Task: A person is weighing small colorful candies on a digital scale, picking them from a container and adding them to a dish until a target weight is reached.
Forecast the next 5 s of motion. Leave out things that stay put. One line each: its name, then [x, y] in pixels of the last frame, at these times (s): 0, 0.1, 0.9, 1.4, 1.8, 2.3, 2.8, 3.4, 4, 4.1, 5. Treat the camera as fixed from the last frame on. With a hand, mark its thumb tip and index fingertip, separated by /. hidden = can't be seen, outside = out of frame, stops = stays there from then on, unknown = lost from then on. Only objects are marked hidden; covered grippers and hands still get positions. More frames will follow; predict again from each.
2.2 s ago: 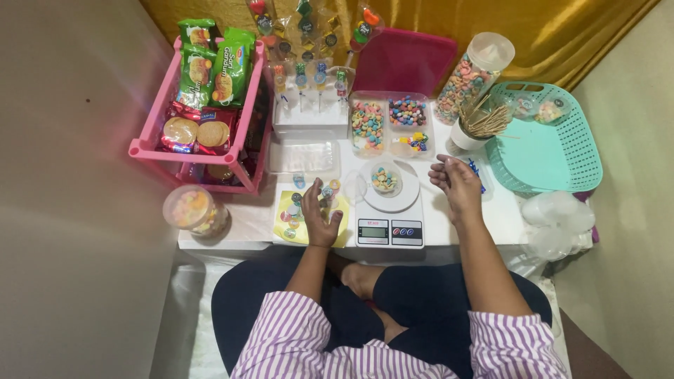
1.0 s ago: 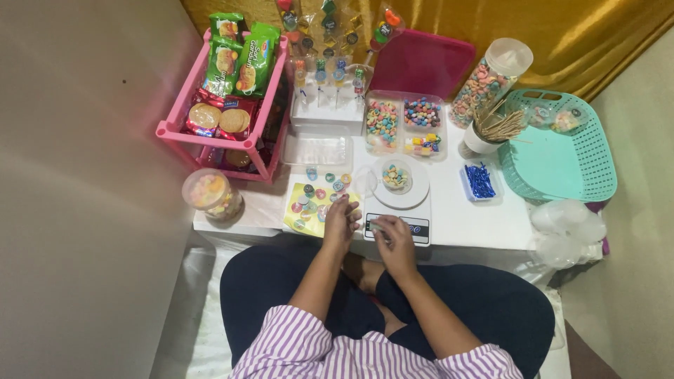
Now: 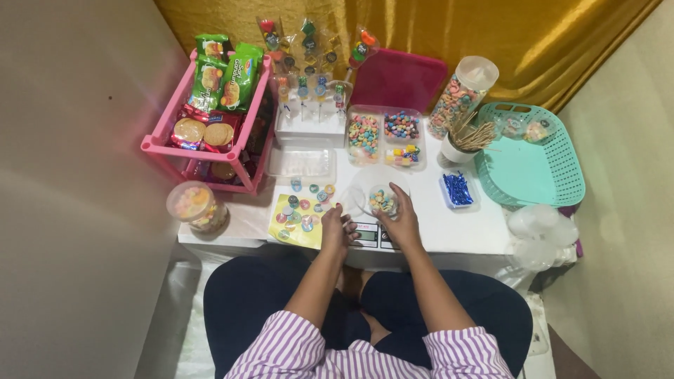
left hand: [339, 203]/[335, 207] [346, 202]/[342, 208] [376, 204]/[372, 198] [378, 206]/[370, 185] [378, 205]/[372, 184] [376, 201]/[372, 183] [375, 202]/[371, 184] [376, 205]/[371, 185] [351, 213]/[346, 199] [355, 222]/[350, 205] [364, 226]/[358, 206]
right hand: [373, 212]/[388, 183] [373, 207]/[391, 182] [398, 197]/[396, 179] [388, 201]/[398, 187] [395, 193]/[396, 191] [397, 188]/[398, 191] [393, 184]/[397, 189] [387, 187]/[393, 191] [415, 207]/[416, 203] [411, 214]/[414, 208] [390, 236]/[411, 204]

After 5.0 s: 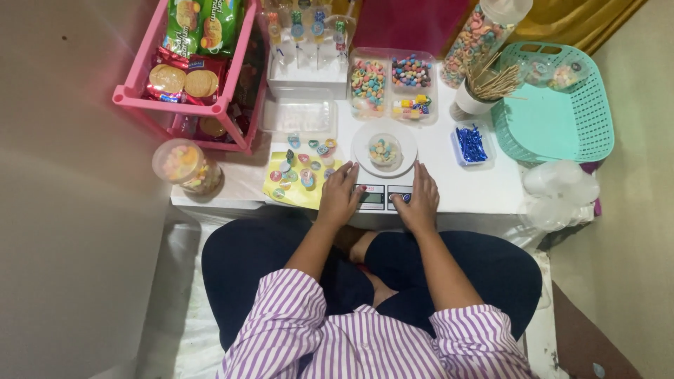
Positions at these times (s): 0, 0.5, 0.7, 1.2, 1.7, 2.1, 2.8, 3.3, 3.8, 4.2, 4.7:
left hand: [365, 186]/[358, 164] [380, 218]/[359, 164] [379, 216]/[358, 165] [379, 215]/[367, 170] [378, 212]/[362, 166] [377, 212]/[364, 166] [378, 212]/[364, 167] [378, 213]/[362, 168] [376, 214]/[365, 174] [325, 170]/[319, 165] [283, 191]/[277, 185]
right hand: [393, 197]/[417, 161] [392, 197]/[415, 161] [394, 193]/[415, 162] [383, 194]/[415, 160] [385, 189]/[417, 159] [396, 195]/[421, 162] [392, 197]/[418, 162] [420, 173]/[422, 162] [416, 176]/[416, 163] stops

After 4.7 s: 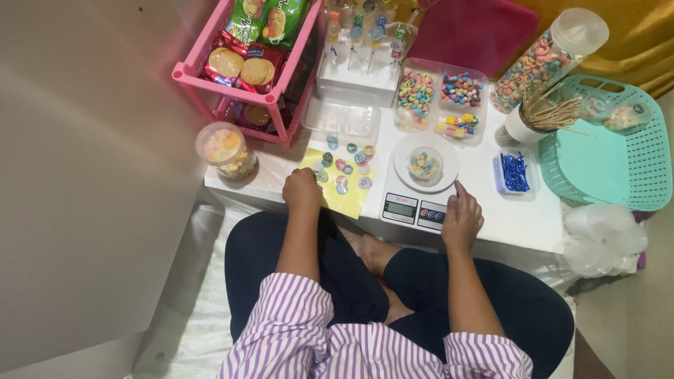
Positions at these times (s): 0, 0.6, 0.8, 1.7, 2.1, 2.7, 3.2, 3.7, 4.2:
small round yellow sticker: hidden hidden hidden hidden hidden [425, 172] [423, 159] stops
left hand: [317, 188]/[313, 181] [312, 183]/[313, 181] [316, 180]/[313, 179] [356, 176]/[353, 153] [401, 213]/[409, 170] [422, 178]/[420, 145] [425, 178]/[420, 136] [424, 180]/[423, 139] [422, 181]/[419, 169]
right hand: [454, 195]/[456, 183] [451, 196]/[455, 183] [450, 196]/[455, 183] [455, 195]/[467, 180] [405, 208]/[406, 200] [432, 174]/[436, 169] [428, 163]/[429, 157] [424, 162]/[433, 150] [433, 158]/[437, 152]

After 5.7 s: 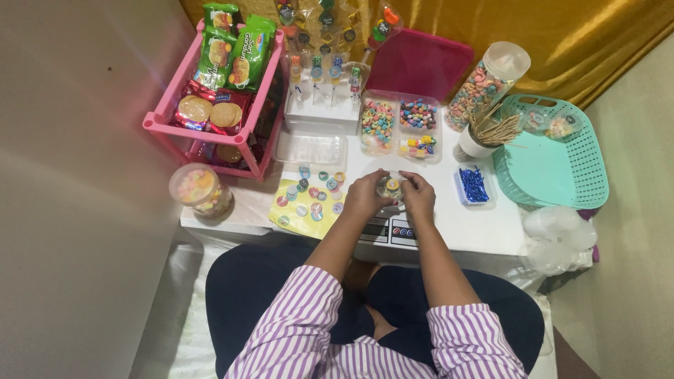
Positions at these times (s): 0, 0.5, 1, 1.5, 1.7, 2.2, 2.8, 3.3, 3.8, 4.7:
clear lidded cup of colorful candies: [391, 188] [391, 187] [389, 186] [389, 185] [389, 185] [389, 186] [388, 186] [395, 184] [527, 169] [573, 151]
small round yellow sticker: [392, 185] [392, 183] [392, 182] [392, 182] [391, 183] [389, 183] [388, 182] [396, 180] [531, 165] [577, 148]
left hand: [393, 203]/[387, 174] [392, 204]/[387, 174] [392, 202]/[386, 170] [391, 203]/[385, 186] [391, 204]/[385, 189] [391, 204]/[382, 195] [385, 191]/[375, 172] [364, 197]/[356, 185] stops
right hand: [403, 184]/[401, 175] [396, 189]/[400, 174] [397, 187]/[399, 173] [395, 184]/[399, 174] [399, 185]/[399, 173] [394, 185]/[399, 175] [392, 185]/[399, 177] [400, 182]/[406, 176] [539, 170]/[540, 164] [584, 161]/[580, 156]

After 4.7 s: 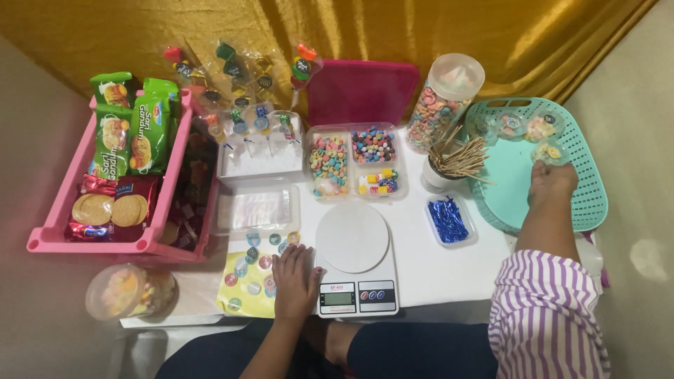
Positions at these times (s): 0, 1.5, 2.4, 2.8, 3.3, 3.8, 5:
empty clear cup with hinged lid: hidden [552, 237] [367, 244] [365, 245] [363, 239] stops
small clear plastic spoon: hidden hidden hidden hidden hidden [362, 191] [337, 158]
right hand: [562, 165]/[557, 158] [556, 244]/[569, 224] [365, 275]/[380, 236] [358, 274]/[363, 245] [369, 226]/[371, 207] [367, 200]/[362, 184] [338, 160]/[334, 159]

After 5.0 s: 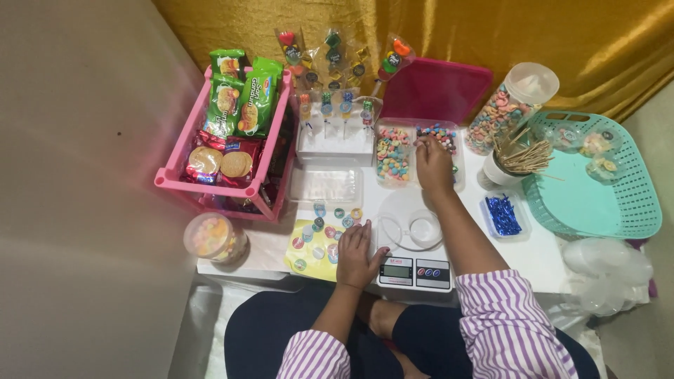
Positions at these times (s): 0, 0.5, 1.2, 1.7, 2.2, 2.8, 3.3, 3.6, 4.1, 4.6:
small clear plastic spoon: [417, 144] [400, 147] [397, 153] [400, 169] [394, 178] [397, 179] [412, 153] [422, 152] [424, 163] [427, 168]
right hand: [418, 146]/[413, 146] [410, 158]/[402, 153] [411, 165]/[402, 157] [411, 176]/[405, 172] [406, 181]/[400, 176] [413, 179]/[407, 176] [419, 156]/[414, 154] [427, 154]/[424, 155] [436, 164]/[427, 161] [446, 169]/[437, 165]

